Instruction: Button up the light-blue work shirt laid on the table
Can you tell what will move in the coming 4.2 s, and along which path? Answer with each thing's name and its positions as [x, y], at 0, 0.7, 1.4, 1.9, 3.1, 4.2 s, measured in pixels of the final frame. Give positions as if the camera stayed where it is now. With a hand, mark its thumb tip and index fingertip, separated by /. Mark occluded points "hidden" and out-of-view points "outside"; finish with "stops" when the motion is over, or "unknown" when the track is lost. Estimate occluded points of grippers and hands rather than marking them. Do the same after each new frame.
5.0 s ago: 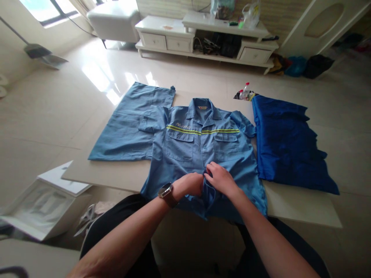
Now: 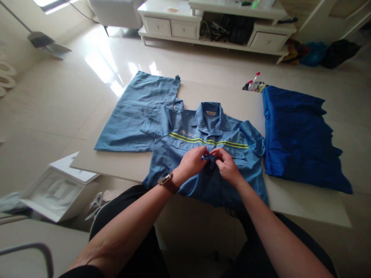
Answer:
light-blue work shirt with yellow stripes: [209, 162] [210, 163] [210, 164] [211, 164] [210, 170] [209, 179]
left hand: [204, 160]/[208, 156] [206, 161]/[210, 159] [208, 158]/[210, 158] [208, 159]/[210, 160] [208, 165]/[212, 166] [210, 161]/[206, 156]

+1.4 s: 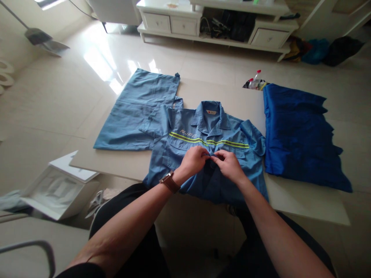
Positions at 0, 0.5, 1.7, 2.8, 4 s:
light-blue work shirt with yellow stripes: [210, 162] [210, 162] [210, 168] [208, 177] [208, 176]
left hand: [207, 156]/[209, 157] [208, 157]/[210, 158] [208, 163]/[212, 164] [210, 159]/[205, 154] [205, 155]/[210, 155]
right hand: [211, 157]/[211, 159] [213, 156]/[212, 159] [214, 157]/[211, 147] [214, 156]/[212, 158] [213, 155]/[210, 158]

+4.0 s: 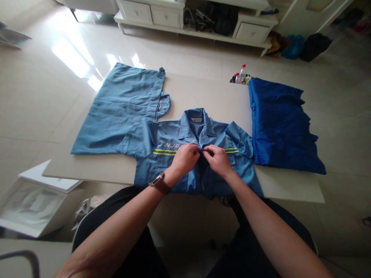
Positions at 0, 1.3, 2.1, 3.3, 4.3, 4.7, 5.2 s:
light-blue work shirt with yellow stripes: [199, 173] [200, 175] [201, 174] [201, 178] [202, 187] [194, 132] [195, 131]
right hand: [203, 152]/[201, 155] [202, 153]/[204, 156] [202, 151]/[204, 154] [235, 151]/[238, 140] [253, 147]/[247, 144] [275, 67]/[273, 60] [237, 145]/[238, 137]

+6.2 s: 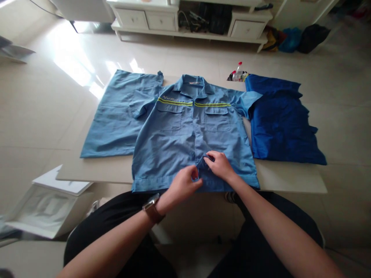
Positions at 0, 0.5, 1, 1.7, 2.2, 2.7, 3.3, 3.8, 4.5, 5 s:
left hand: [200, 180]/[198, 180] [196, 184]/[198, 185] [196, 175]/[197, 179] [202, 169]/[200, 171] [203, 164]/[201, 165] [199, 163]/[199, 164] [200, 162]/[197, 168] [198, 163]/[196, 168] [198, 164]/[194, 170] [199, 164]/[196, 166]
right hand: [204, 158]/[204, 162] [202, 161]/[203, 164] [205, 166]/[205, 166] [199, 164]/[203, 164] [203, 160]/[202, 163] [199, 165]/[201, 163] [199, 164]/[201, 164] [200, 165]/[201, 167] [200, 165]/[205, 169] [200, 164]/[204, 167]

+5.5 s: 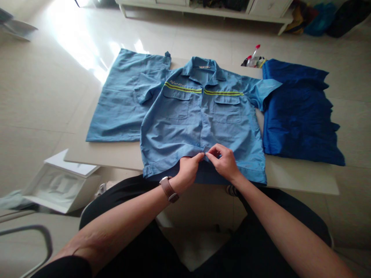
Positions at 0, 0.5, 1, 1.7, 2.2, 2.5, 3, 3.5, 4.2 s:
left hand: [206, 154]/[202, 158] [212, 157]/[208, 159] [210, 158]/[210, 159] [209, 155]/[204, 162] [209, 165]/[211, 173] [227, 180]/[220, 198] [196, 165]/[195, 166] [196, 171]/[195, 172] [195, 158]/[200, 151]
right hand: [207, 153]/[209, 157] [206, 152]/[210, 155] [207, 151]/[211, 154] [207, 152]/[210, 154] [205, 158]/[208, 160] [205, 156]/[202, 153] [202, 159]/[200, 155] [201, 160]/[199, 155] [201, 162]/[199, 156]

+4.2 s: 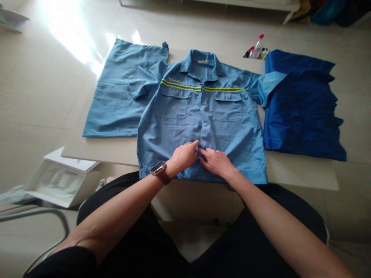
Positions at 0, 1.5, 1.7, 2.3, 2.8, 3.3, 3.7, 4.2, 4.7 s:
left hand: [194, 153]/[199, 147] [196, 154]/[199, 147] [196, 153]/[198, 147] [197, 152]/[198, 146] [199, 146]/[201, 146] [199, 145]/[203, 144] [201, 145]/[204, 145] [206, 145]/[205, 146] [205, 146]/[202, 144]
right hand: [200, 158]/[198, 152] [211, 152]/[205, 145] [210, 152]/[203, 146] [207, 152]/[204, 153] [208, 147]/[205, 150] [207, 146]/[204, 143] stops

